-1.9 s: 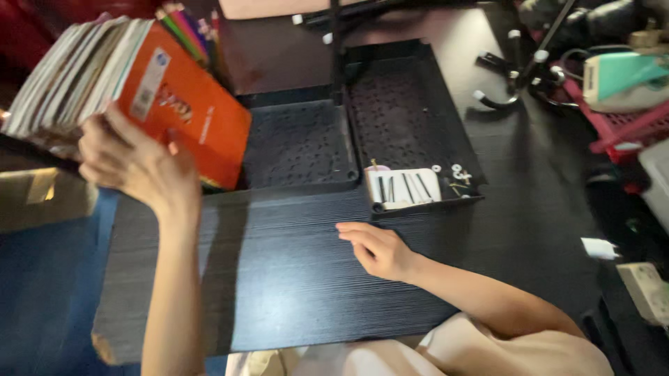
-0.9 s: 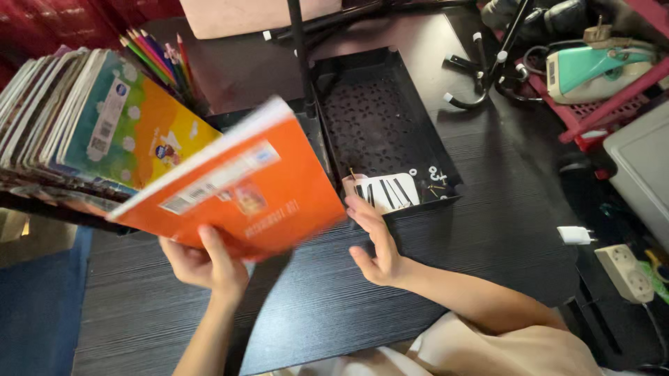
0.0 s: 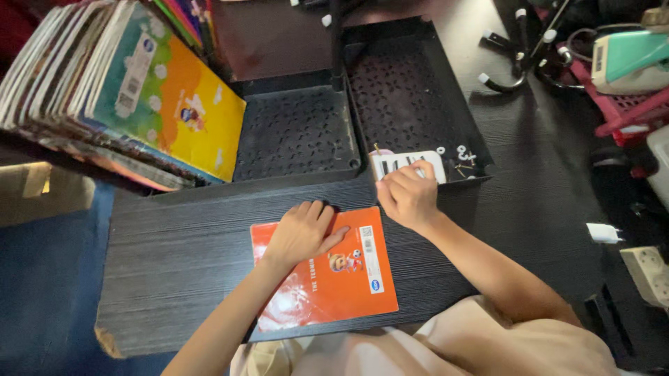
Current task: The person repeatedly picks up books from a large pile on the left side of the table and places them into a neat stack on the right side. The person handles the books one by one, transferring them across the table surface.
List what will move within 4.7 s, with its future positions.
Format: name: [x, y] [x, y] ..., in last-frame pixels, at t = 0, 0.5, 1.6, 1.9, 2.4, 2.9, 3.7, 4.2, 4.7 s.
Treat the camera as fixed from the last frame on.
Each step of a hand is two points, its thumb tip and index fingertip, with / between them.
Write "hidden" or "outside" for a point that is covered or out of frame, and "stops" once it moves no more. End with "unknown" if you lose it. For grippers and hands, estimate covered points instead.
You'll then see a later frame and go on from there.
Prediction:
yellow and teal notebook: [178, 99] [178, 99] [315, 269] [327, 268] [327, 267] [327, 267] [327, 267] hidden hidden
brown notebook with cartoon cat: hidden hidden [165, 108] [165, 108] [165, 108] [185, 108] [310, 262] [322, 270] [326, 270]
left hand: [345, 231]/[325, 220] [215, 131]/[182, 112] [348, 211]/[329, 212] [358, 221]/[339, 216] [342, 218]/[330, 214] [167, 142]/[121, 116] [315, 192]/[299, 204] [347, 213]/[332, 214] [311, 196]/[304, 196]
right hand: [379, 182]/[386, 190] [379, 183]/[378, 183] [393, 178]/[392, 163] [392, 180]/[387, 168] [356, 225]/[349, 213] [357, 231]/[348, 220] [365, 208]/[361, 193] [356, 221]/[352, 209] [366, 228]/[347, 210]

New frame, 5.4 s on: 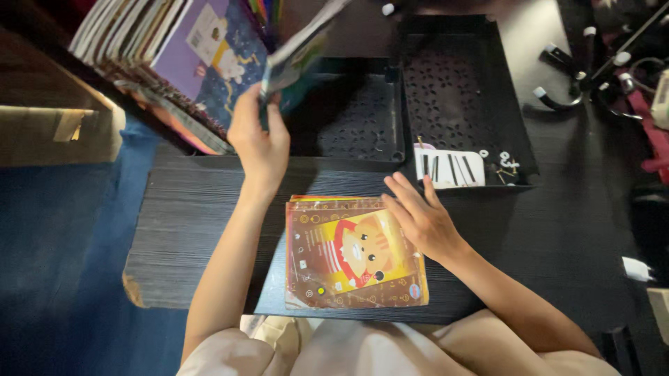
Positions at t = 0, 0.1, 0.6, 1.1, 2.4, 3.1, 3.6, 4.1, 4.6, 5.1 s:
blue notebook with palm island: [298, 57] [312, 83] [342, 255] [350, 257] [346, 272] hidden hidden hidden hidden hidden
purple and blue rabbit notebook: [214, 57] [214, 57] [214, 57] [214, 57] [347, 163] [353, 255] [351, 253] [351, 253] [351, 253] hidden
maroon batik notebook with red and white pattern: hidden hidden hidden hidden [225, 55] [225, 55] [225, 55] [251, 59] [304, 105] [341, 259]
left hand: [270, 98]/[263, 78] [261, 90]/[249, 74] [390, 202]/[372, 203] [390, 201]/[397, 176] [291, 108]/[291, 117] [378, 210]/[367, 203] [231, 101]/[193, 62] [243, 103]/[190, 78] [242, 123]/[223, 108] [379, 207]/[367, 206]
right hand: [399, 213]/[388, 194] [401, 216]/[389, 195] [433, 188]/[424, 176] [397, 214]/[397, 192] [397, 226]/[393, 199] [404, 212]/[400, 197] [397, 221]/[388, 203] [396, 221]/[390, 203] [393, 221]/[386, 202] [394, 223]/[384, 201]

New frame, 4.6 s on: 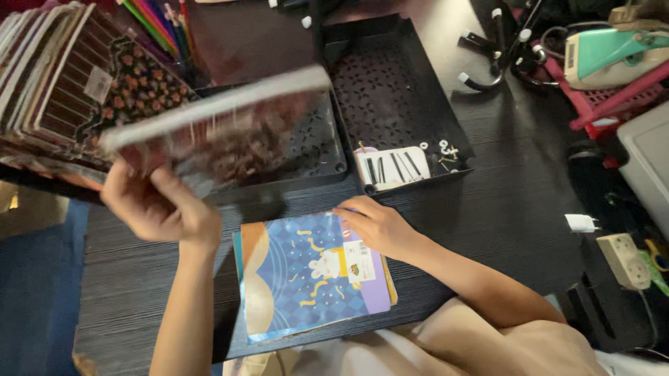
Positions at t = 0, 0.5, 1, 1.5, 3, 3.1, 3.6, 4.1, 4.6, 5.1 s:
maroon batik notebook with red and white pattern: [225, 136] [302, 280] [310, 281] [312, 279] hidden hidden hidden hidden hidden hidden
black notebook with orange flowers: [115, 84] [115, 84] [115, 84] [115, 84] [308, 286] [311, 287] [315, 284] [308, 288] stops
faded pink batik notebook: hidden hidden hidden hidden [126, 112] [126, 112] [126, 112] [126, 112] [171, 100] [247, 201]
left hand: [158, 168]/[133, 156] [328, 220]/[317, 221] [335, 223]/[333, 210] [230, 155]/[214, 140] [330, 230]/[316, 228] [332, 233]/[321, 227] [334, 226]/[328, 212] [121, 154]/[41, 122] [173, 156]/[110, 137] [163, 161]/[144, 160]
right hand: [349, 229]/[337, 212] [350, 231]/[335, 211] [357, 216]/[350, 204] [350, 223]/[347, 217] [350, 229]/[341, 209] [355, 211]/[345, 199] [344, 230]/[338, 215] [344, 229]/[338, 216] [345, 229]/[340, 216] [355, 228]/[342, 216]

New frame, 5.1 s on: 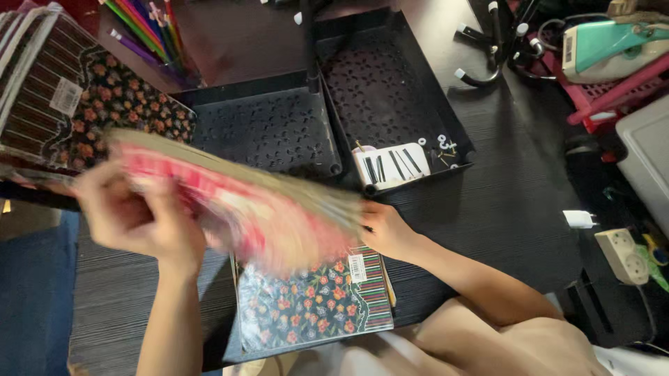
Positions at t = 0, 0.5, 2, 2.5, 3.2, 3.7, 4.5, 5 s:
faded pink batik notebook: [246, 204] [312, 284] [314, 281] [314, 281] hidden hidden hidden hidden
black notebook with orange flowers: [94, 104] [94, 104] [136, 122] [189, 105] [298, 280] [307, 284] stops
maroon batik notebook with red and white pattern: hidden hidden hidden [103, 117] [103, 117] [103, 117] [103, 117] [165, 135]
left hand: [160, 167]/[140, 166] [348, 233]/[326, 221] [131, 156]/[120, 139] [182, 162]/[146, 148] [318, 222]/[292, 221] [343, 234]/[332, 211] [95, 171]/[8, 142] [120, 164]/[103, 154]
right hand: [356, 227]/[342, 215] [356, 213]/[346, 201] [351, 222]/[342, 212] [349, 223]/[340, 211] [350, 230]/[340, 215] [359, 214]/[352, 207] [348, 222]/[342, 213] [350, 223]/[344, 215]

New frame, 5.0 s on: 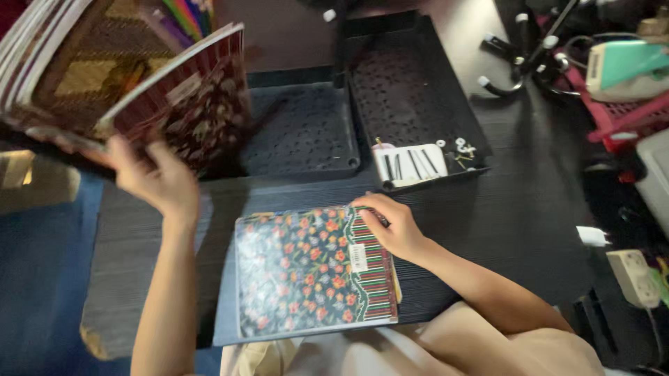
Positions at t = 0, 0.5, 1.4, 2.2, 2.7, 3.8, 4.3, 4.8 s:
maroon batik notebook with red and white pattern: [193, 110] [291, 269] [315, 269] [315, 269] [315, 269] hidden hidden hidden
gold and navy diagonal batik notebook: [99, 63] [99, 63] [99, 63] [143, 106] [238, 98] [314, 260] [322, 274] [318, 275]
left hand: [149, 132]/[135, 121] [295, 181]/[290, 196] [299, 159]/[289, 142] [141, 129]/[106, 95] [203, 129]/[185, 118] [358, 208]/[335, 200] [358, 215]/[354, 189] [112, 139]/[66, 92]

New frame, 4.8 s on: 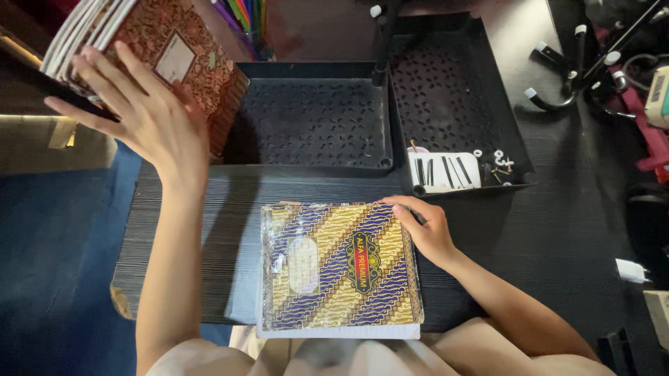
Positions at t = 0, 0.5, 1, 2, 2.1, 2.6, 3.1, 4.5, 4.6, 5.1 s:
orange-red floral batik notebook: [180, 63] [236, 64] [260, 117] [344, 263] [344, 260] [344, 260] [344, 260] hidden hidden hidden
pink floral batik notebook with white label: hidden [175, 56] [175, 56] [175, 56] [175, 56] [175, 56] [234, 67] [343, 268] stops
left hand: [158, 112]/[122, 63] [211, 110]/[167, 86] [180, 104]/[180, 89] [387, 209]/[387, 193] [379, 191]/[381, 172] [140, 95]/[98, 53] [219, 99]/[181, 77] [399, 214]/[401, 191] [393, 197]/[394, 173] [166, 101]/[126, 65]
right hand: [395, 209]/[385, 201] [395, 209]/[385, 202] [394, 209]/[384, 203] [421, 198]/[404, 185] [405, 202]/[389, 199] [406, 203]/[392, 201] [408, 203]/[392, 201] [408, 203]/[394, 194] [401, 210]/[391, 192] [400, 210]/[389, 199]

